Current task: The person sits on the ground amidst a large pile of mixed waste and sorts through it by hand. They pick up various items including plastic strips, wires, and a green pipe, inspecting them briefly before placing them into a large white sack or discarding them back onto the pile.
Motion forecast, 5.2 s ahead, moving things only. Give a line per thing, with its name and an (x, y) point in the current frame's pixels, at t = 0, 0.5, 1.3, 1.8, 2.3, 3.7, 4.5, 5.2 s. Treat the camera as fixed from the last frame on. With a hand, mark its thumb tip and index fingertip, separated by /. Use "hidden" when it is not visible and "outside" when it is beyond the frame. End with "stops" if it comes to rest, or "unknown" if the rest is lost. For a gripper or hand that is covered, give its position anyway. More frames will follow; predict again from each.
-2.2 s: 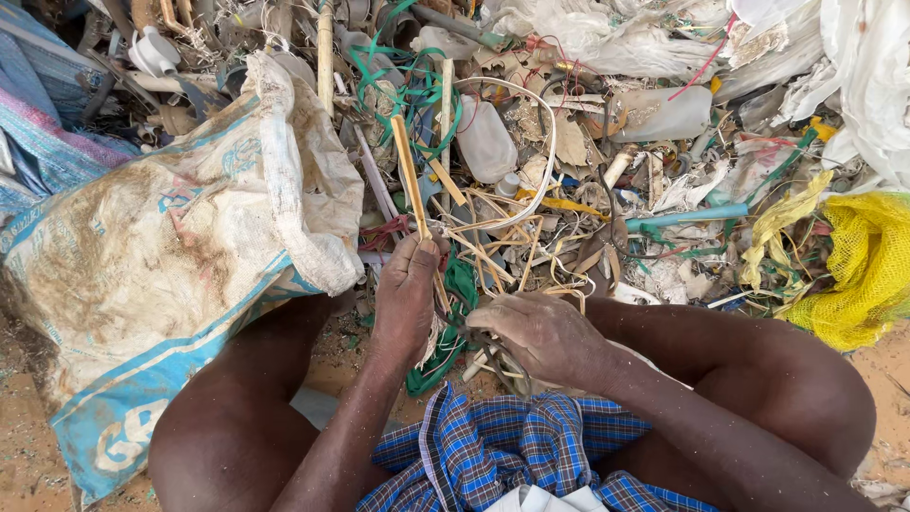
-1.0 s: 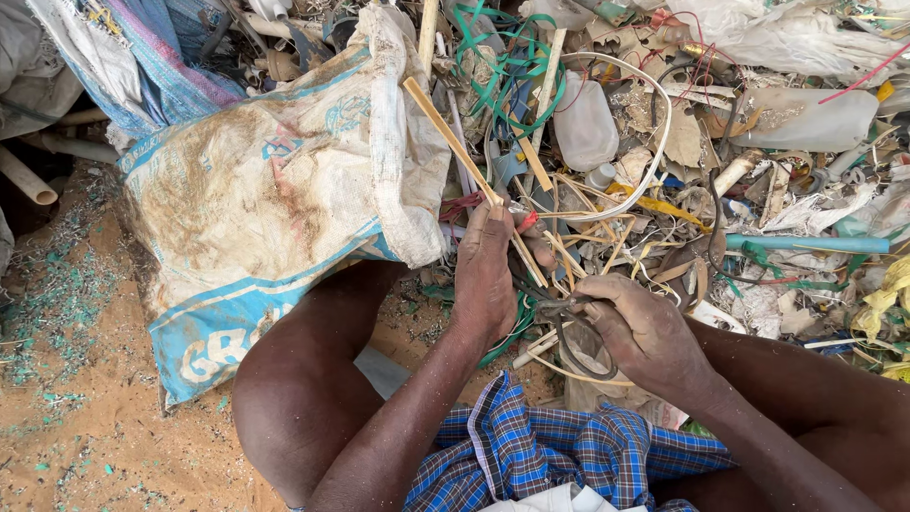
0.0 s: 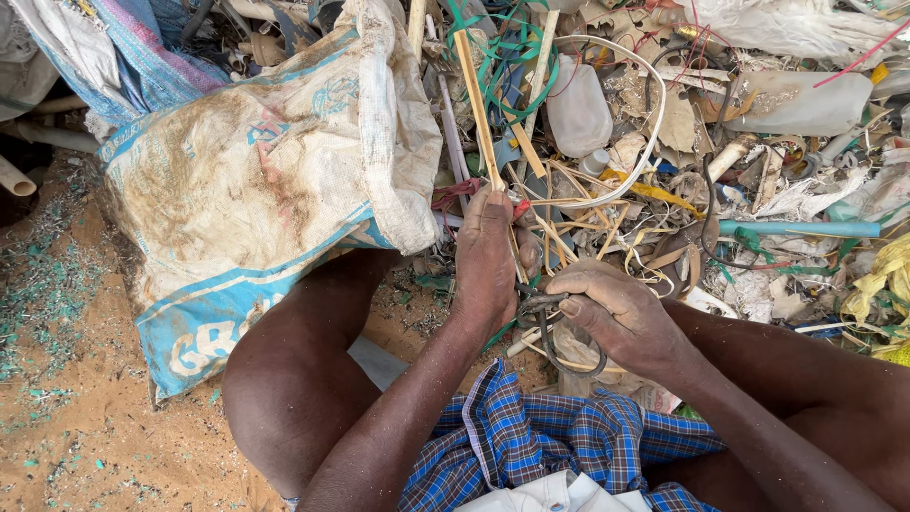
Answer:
black metal scissors: (560, 320) (569, 304) (556, 303) (580, 280) (586, 275) (832, 234) (886, 252) (851, 265)
folded tan plastic strip: (483, 131) (478, 117) (484, 109) (491, 128) (525, 165) hidden hidden hidden
left hand: (500, 194)/(517, 204) (487, 183)/(505, 194) (490, 183)/(508, 185) (510, 192)/(530, 195) (551, 217)/(560, 224) (529, 248)/(534, 236) (576, 210)/(568, 180) (592, 261)/(585, 250)
right hand: (567, 308)/(552, 291) (603, 280)/(587, 267) (587, 298)/(556, 272) (613, 264)/(583, 258) (622, 249)/(597, 245) outside outside (909, 251)/(898, 229)

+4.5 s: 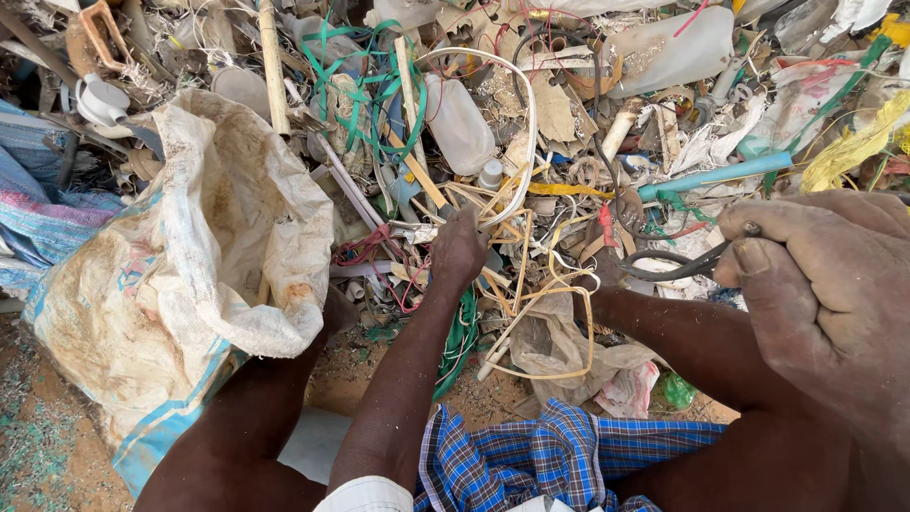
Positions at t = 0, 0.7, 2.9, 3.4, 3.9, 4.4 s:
black metal scissors: (682, 263) (655, 284) outside outside hidden hidden
left hand: (485, 236)/(470, 210) (516, 282)/(507, 272) outside outside outside outside
right hand: (742, 236)/(734, 215) (695, 262)/(686, 237) unknown

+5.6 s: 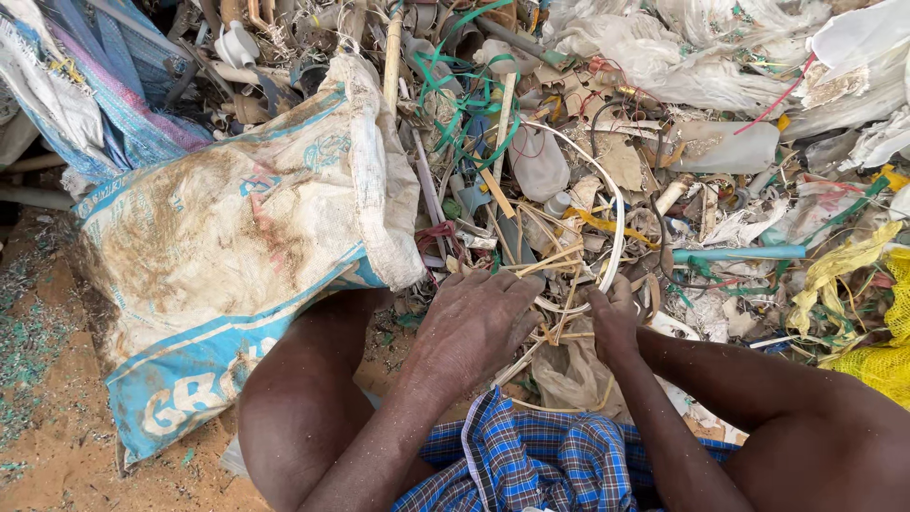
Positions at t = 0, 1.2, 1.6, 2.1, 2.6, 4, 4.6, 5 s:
long white plastic strip: (620, 220) (841, 60) (692, 85) (686, 242) (613, 278) (639, 275) (631, 246) (546, 158)
left hand: (535, 319)/(533, 282) (505, 212)/(510, 194) (451, 189)/(465, 183) (524, 237)/(519, 210) (566, 270)/(565, 239) (630, 336)/(616, 313) (611, 318)/(590, 255) (573, 253)/(523, 193)
right hand: (592, 290)/(597, 278) outside (822, 269)/(759, 258) (881, 265)/(824, 206) (641, 288)/(610, 253) (687, 235)/(622, 254) (678, 244)/(614, 223) (557, 295)/(559, 248)

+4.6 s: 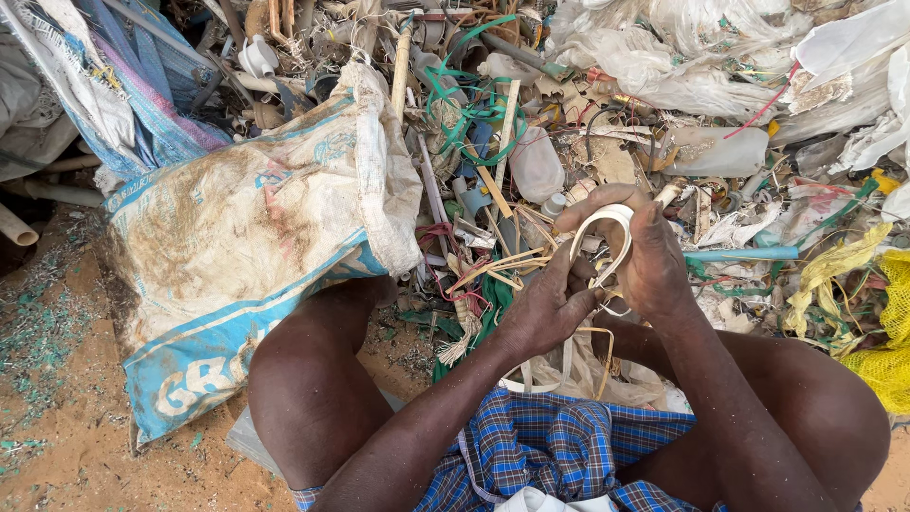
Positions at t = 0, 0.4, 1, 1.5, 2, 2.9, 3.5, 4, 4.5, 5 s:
long white plastic strip: (609, 216) (532, 139) (546, 126) (584, 144) (583, 129) (514, 176) (507, 204) (594, 235) (590, 240) (595, 231)
left hand: (598, 293)/(579, 236) (559, 228)/(514, 175) (511, 201)/(470, 167) (595, 284)/(548, 239) (578, 253)/(535, 205) (552, 234)/(519, 214) (531, 221)/(524, 219) (595, 274)/(588, 247) (593, 276)/(592, 244) (593, 259)/(592, 268)
right hand: (650, 213)/(596, 201) (546, 268)/(549, 229) (589, 237)/(578, 213) (611, 221)/(595, 191) (605, 218)/(588, 194) (532, 271)/(537, 262) (543, 263)/(548, 232) (620, 234)/(593, 181) (597, 226)/(590, 199) (618, 232)/(598, 189)

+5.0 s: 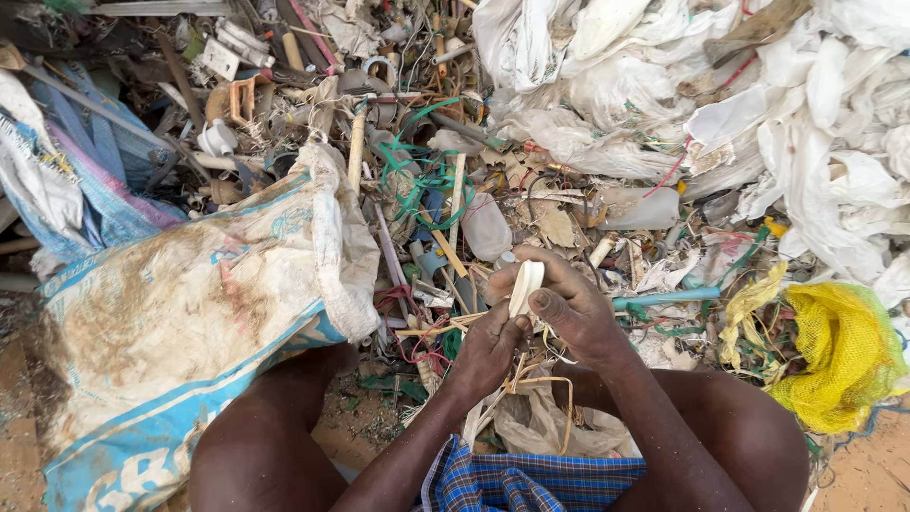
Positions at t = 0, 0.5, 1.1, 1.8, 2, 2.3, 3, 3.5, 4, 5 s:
long white plastic strip: (525, 292) (531, 310) (449, 269) (376, 278) (367, 269) (424, 274) (403, 279) (379, 254) (358, 254) (467, 267)
left hand: (528, 317)/(530, 325) (541, 329)/(539, 313) (464, 272)/(471, 275) (333, 246)/(352, 248) (320, 240)/(335, 233) (430, 265)/(431, 250) (397, 246)/(403, 249) (362, 234)/(374, 240) (326, 226)/(343, 220) (340, 248)/(304, 209)
right hand: (539, 293)/(522, 254) (532, 287)/(513, 277) (523, 301)/(505, 257) (476, 336)/(469, 339) (483, 336)/(479, 344) (470, 340)/(477, 350) (461, 349)/(462, 344) (462, 351)/(465, 327) (474, 337)/(464, 339) (531, 295)/(542, 269)

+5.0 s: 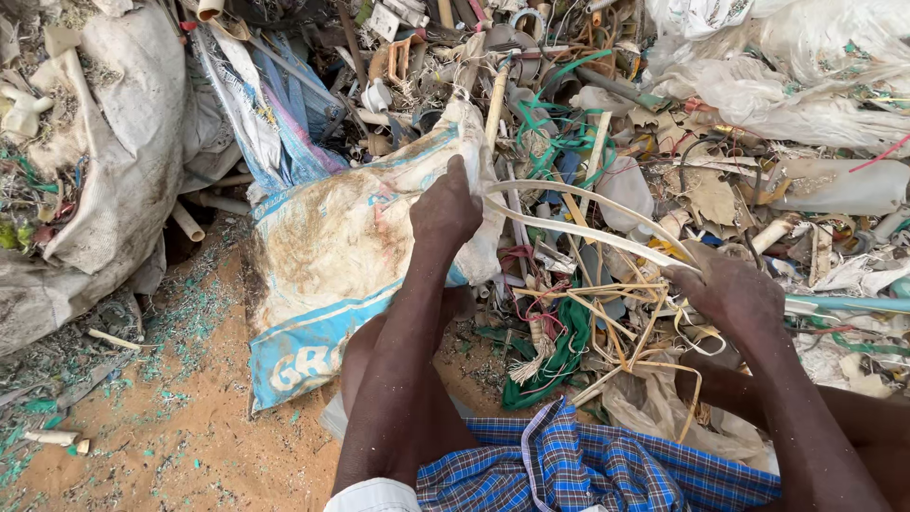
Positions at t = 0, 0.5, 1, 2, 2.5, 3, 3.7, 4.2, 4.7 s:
long white plastic strip: (597, 232) (461, 240) (391, 201) (295, 277) (333, 241) hidden hidden hidden hidden
white woven sack with blue print: (363, 249) (321, 250) (320, 300) (282, 243) (358, 214) (352, 215) (361, 215) stops
tangle of thin tan plastic strips: (619, 320) (619, 320) (619, 320) (619, 320) (619, 320) (605, 300) (665, 278) (646, 252) (641, 255)
left hand: (475, 197)/(447, 156) (246, 320)/(197, 286) (224, 398)/(179, 364) (176, 302)/(143, 292) (288, 263)/(252, 253) (314, 258)/(276, 252) (397, 235)/(342, 211) (555, 417)/(538, 371) (538, 409)/(525, 352)
right hand: (667, 270)/(686, 244) (516, 252)/(528, 196) (331, 299)/(320, 233) (661, 289)/(662, 282) (606, 311)/(605, 282) (603, 340)/(600, 334) (742, 241)/(757, 236) (755, 238)/(761, 227) (749, 243)/(756, 237)

